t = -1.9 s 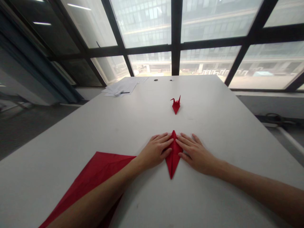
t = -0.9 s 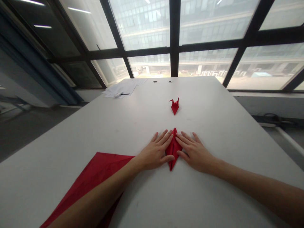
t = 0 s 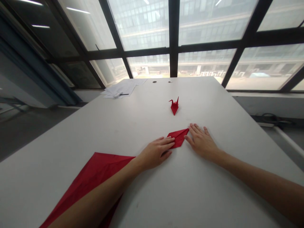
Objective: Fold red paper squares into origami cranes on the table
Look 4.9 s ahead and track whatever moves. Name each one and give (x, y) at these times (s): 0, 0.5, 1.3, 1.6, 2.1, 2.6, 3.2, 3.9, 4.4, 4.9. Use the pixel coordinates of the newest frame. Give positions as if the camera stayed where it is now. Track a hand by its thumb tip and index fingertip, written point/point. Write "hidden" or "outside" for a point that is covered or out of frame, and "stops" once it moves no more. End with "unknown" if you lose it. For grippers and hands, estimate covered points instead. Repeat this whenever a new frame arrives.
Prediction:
partly folded red origami paper: (176, 139) (174, 139) (175, 140) (176, 140) (176, 140) (174, 140) (174, 142) (173, 150) stops
left hand: (171, 152)/(178, 145) (169, 148)/(172, 140) (167, 144)/(175, 137) (166, 146)/(175, 145) (178, 164)/(178, 141) (168, 161)/(157, 141) (174, 152)/(170, 140) (170, 148)/(174, 140) stops
right hand: (186, 136)/(188, 126) (180, 145)/(176, 134) (182, 141)/(181, 143) (184, 141)/(177, 143) (180, 148)/(173, 140) (178, 149)/(173, 140) (177, 154)/(174, 148) (177, 153)/(170, 150) (177, 151)/(170, 141) (177, 151)/(170, 141)

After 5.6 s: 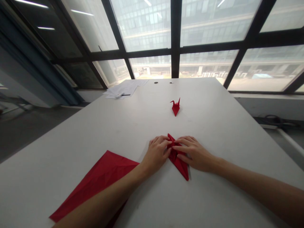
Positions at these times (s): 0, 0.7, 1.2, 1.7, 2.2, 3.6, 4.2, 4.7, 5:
left hand: (171, 148)/(173, 144) (170, 148)/(173, 143) (170, 149)/(173, 145) (168, 147)/(170, 137) (169, 146)/(171, 138) (174, 156)/(178, 145) (175, 155)/(179, 145) (175, 156)/(178, 144) (173, 150)/(177, 142)
right hand: (179, 154)/(172, 150) (180, 155)/(174, 155) (180, 155)/(175, 156) (181, 155)/(174, 155) (181, 155)/(174, 155) (183, 146)/(180, 142) (180, 152)/(180, 158) (181, 150)/(176, 149) (181, 153)/(176, 152)

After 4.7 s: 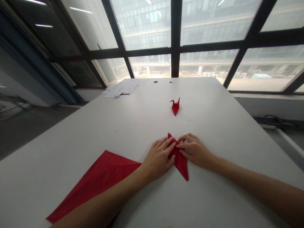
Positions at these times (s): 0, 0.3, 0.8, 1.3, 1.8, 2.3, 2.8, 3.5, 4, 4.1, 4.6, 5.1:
partly folded red origami paper: (178, 155) (177, 157) (175, 158) (175, 159) (174, 159) (177, 160) (178, 161) (185, 158) stops
left hand: (174, 156)/(178, 144) (173, 150)/(177, 142) (173, 150)/(178, 145) (172, 151)/(178, 146) (173, 151)/(179, 146) (173, 150)/(177, 145) (174, 153)/(178, 145) (172, 150)/(174, 139) (173, 150)/(175, 139) (173, 150)/(175, 139) (171, 147)/(173, 138) (172, 147)/(174, 137)
right hand: (181, 150)/(176, 149) (180, 153)/(175, 152) (178, 159)/(176, 162) (180, 147)/(175, 140) (180, 148)/(174, 141) (179, 148)/(175, 141) (182, 150)/(178, 149) (187, 147)/(182, 149) (185, 148)/(180, 147) stops

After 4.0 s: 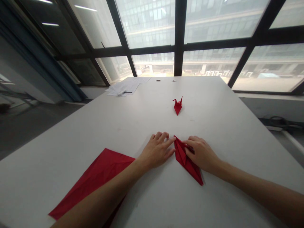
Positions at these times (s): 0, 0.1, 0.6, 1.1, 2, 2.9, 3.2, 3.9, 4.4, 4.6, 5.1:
left hand: (175, 150)/(177, 139) (175, 149)/(177, 138) (173, 147)/(175, 138) (173, 147)/(176, 137) (171, 147)/(176, 138) (173, 146)/(178, 139) (172, 146)/(178, 138) (172, 146)/(177, 138) (178, 154)/(182, 148) stops
right hand: (187, 148)/(181, 147) (186, 147)/(181, 147) (186, 147)/(181, 147) (186, 146)/(182, 146) (185, 148)/(179, 148) (184, 149)/(179, 148) (184, 150)/(179, 148) (184, 149)/(179, 148) (184, 150)/(180, 149) (187, 155)/(179, 148) (184, 167)/(179, 149)

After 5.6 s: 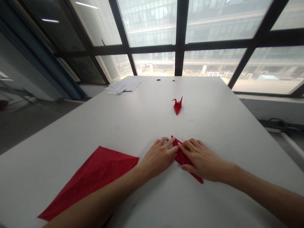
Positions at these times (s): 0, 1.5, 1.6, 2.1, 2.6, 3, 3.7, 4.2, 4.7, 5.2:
partly folded red origami paper: (185, 158) (189, 160) (188, 160) (182, 155) (182, 150) (178, 143) stops
left hand: (175, 154)/(178, 150) (177, 155)/(182, 148) (177, 155)/(181, 143) (176, 149)/(173, 153) (176, 150)/(176, 152) (173, 147)/(176, 141) (178, 161)/(178, 143) (174, 151)/(175, 151) (171, 148)/(179, 148) (172, 153)/(177, 150)
right hand: (182, 167)/(177, 149) (188, 154)/(188, 149) (187, 156)/(186, 151) (184, 159)/(187, 156) (185, 153)/(186, 152) (184, 144)/(183, 147) (181, 160)/(177, 144) (185, 149)/(181, 150) (184, 142)/(183, 143) (177, 166)/(174, 144)

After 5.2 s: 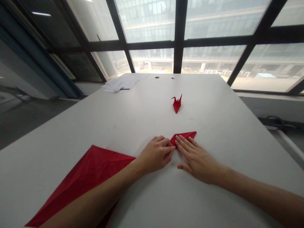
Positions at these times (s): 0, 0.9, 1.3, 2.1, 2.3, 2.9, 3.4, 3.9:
partly folded red origami paper: (179, 141) (181, 141) (182, 141) (180, 145) (182, 153) (172, 153) (171, 156) (171, 156)
left hand: (172, 153)/(177, 150) (164, 154)/(166, 159) (175, 160)/(181, 149) (174, 157)/(180, 145) (173, 155)/(181, 146) (172, 151)/(179, 147) (173, 153)/(179, 153) (173, 161)/(178, 156)
right hand: (177, 167)/(174, 144) (178, 165)/(176, 143) (177, 164)/(176, 143) (180, 158)/(176, 161) (185, 148)/(178, 146) (185, 149)/(176, 146) (179, 151)/(180, 152) (183, 147)/(181, 149)

